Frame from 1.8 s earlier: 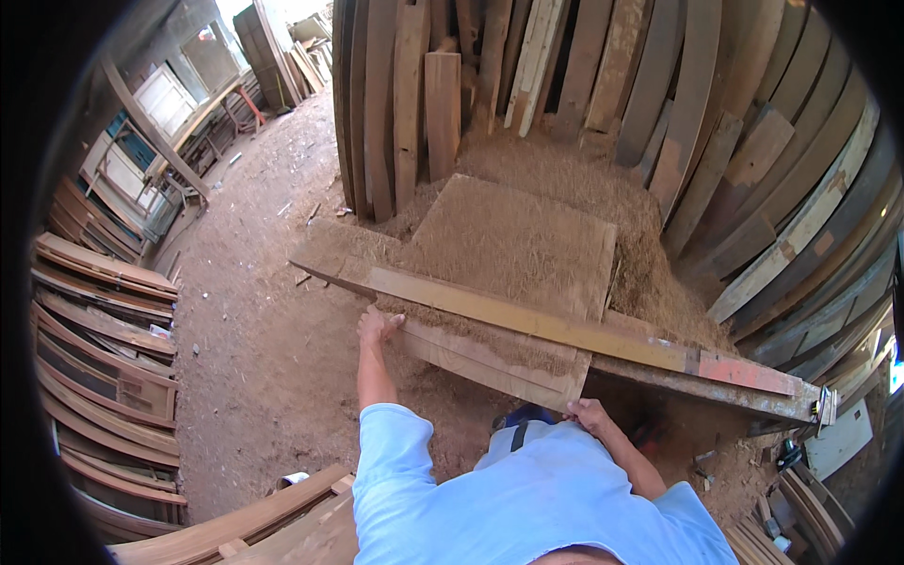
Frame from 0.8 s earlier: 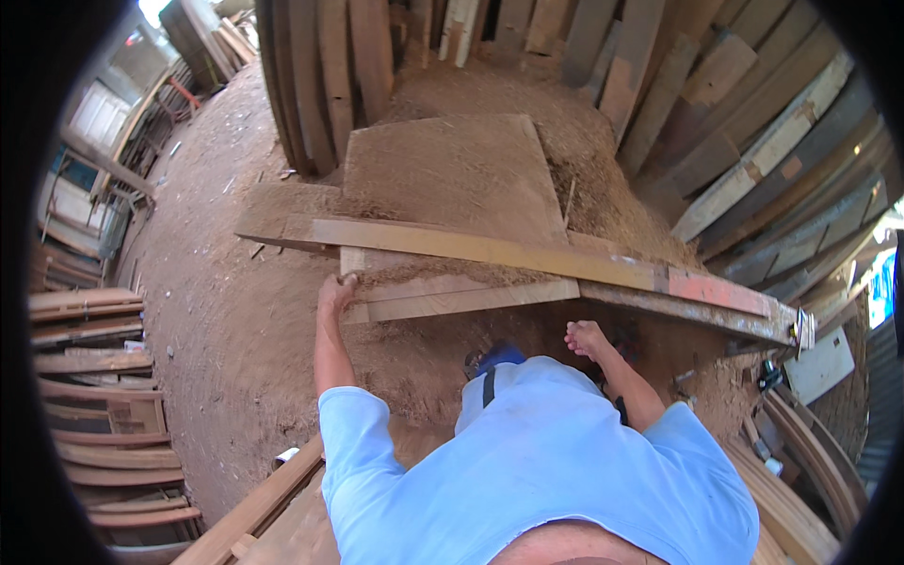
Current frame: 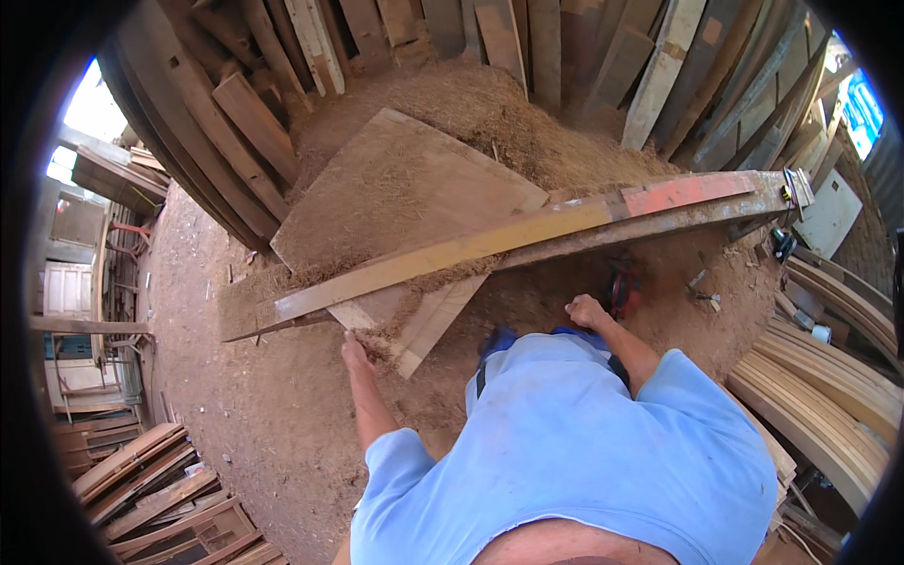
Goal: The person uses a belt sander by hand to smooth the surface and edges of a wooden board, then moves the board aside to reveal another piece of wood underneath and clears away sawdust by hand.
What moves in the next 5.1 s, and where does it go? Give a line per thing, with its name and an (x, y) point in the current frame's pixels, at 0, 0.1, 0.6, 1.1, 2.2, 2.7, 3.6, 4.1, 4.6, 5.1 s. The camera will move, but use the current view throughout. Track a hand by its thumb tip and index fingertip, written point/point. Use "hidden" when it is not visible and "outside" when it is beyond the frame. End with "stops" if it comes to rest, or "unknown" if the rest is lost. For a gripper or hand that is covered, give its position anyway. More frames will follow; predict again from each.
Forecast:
wide flat wooden board: (403, 230) (395, 228) (421, 223) (422, 219) (421, 225) (424, 232) (464, 248) (417, 252) (389, 247) (401, 229)
left hand: (344, 330)/(359, 335) (335, 328)/(347, 332) (401, 324)/(411, 325) (400, 296)/(400, 299) (399, 310)/(401, 310) (349, 306)/(362, 307) (411, 357)/(417, 351) (354, 345)/(366, 350) (322, 349)/(339, 355) (402, 327)/(422, 319)
right hand: (561, 305)/(568, 311) (559, 307)/(567, 312) (600, 290)/(607, 295) (548, 295)/(557, 306) (510, 312)/(506, 314) (504, 332)/(499, 338) (591, 308)/(582, 314) (557, 289)/(552, 297) (513, 271)/(526, 269) (531, 219)/(545, 217)

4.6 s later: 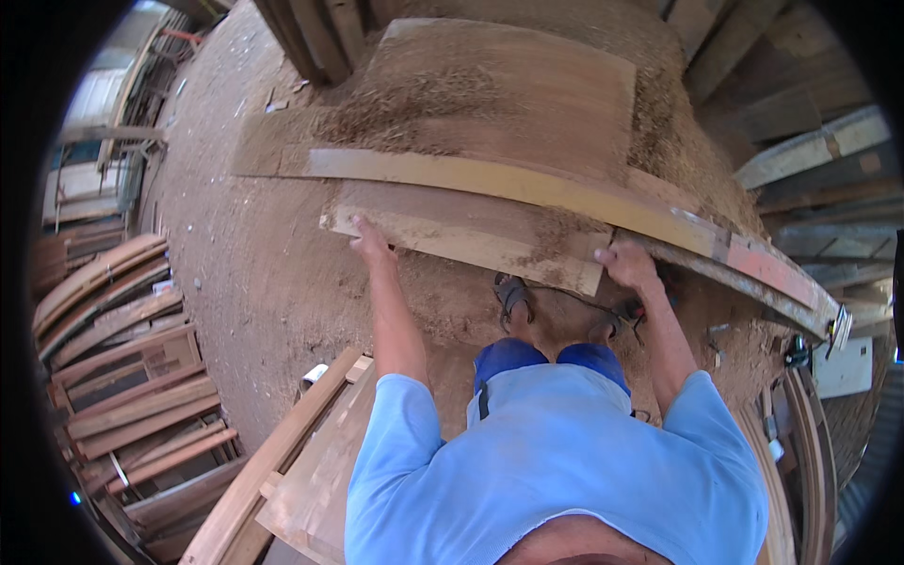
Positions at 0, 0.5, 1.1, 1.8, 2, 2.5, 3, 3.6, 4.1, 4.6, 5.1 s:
left hand: (357, 216)/(371, 228) (460, 234)/(480, 233) (456, 232)/(477, 230) (582, 276)/(585, 238) (556, 251)/(556, 224) (382, 113)/(318, 108) (516, 123)/(490, 80) (395, 29)/(394, 42) (522, 46)/(507, 52) (550, 217)/(544, 175) (334, 199)/(306, 202)
right hand: (602, 242)/(611, 245) (647, 204)/(657, 209) (647, 192)/(656, 194) (654, 195)/(661, 197) (657, 198)/(664, 198) (660, 202)/(667, 200) (660, 205)/(667, 203) (658, 203)/(665, 202) (655, 202)/(664, 200) (657, 201)/(663, 200) (662, 199)/(668, 198)

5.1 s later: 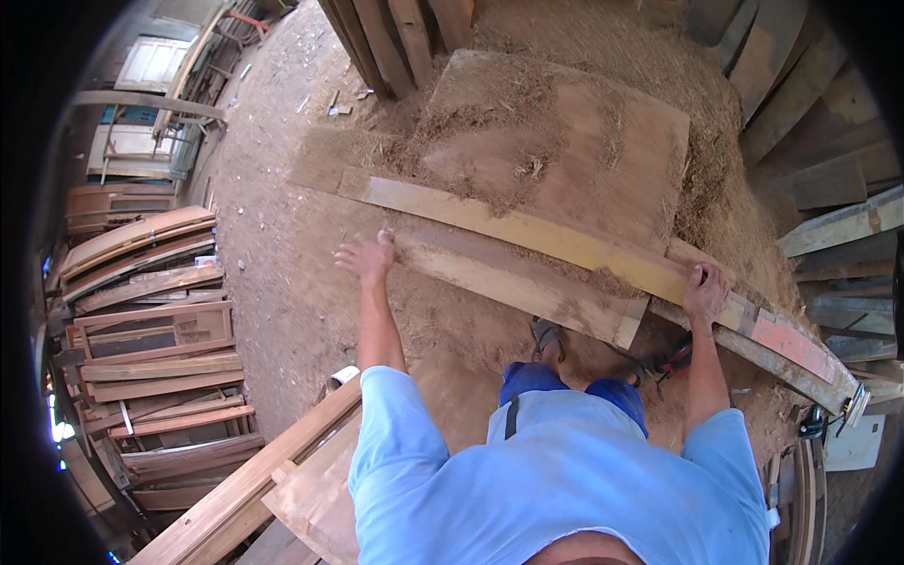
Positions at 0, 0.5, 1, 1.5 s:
left hand: (382, 231)/(355, 229) (593, 257)/(585, 220) (611, 250)/(604, 220) (608, 246)/(605, 216)
right hand: (696, 267)/(702, 265) (695, 267)/(699, 267) (684, 263)/(695, 262) (620, 410)/(626, 408)

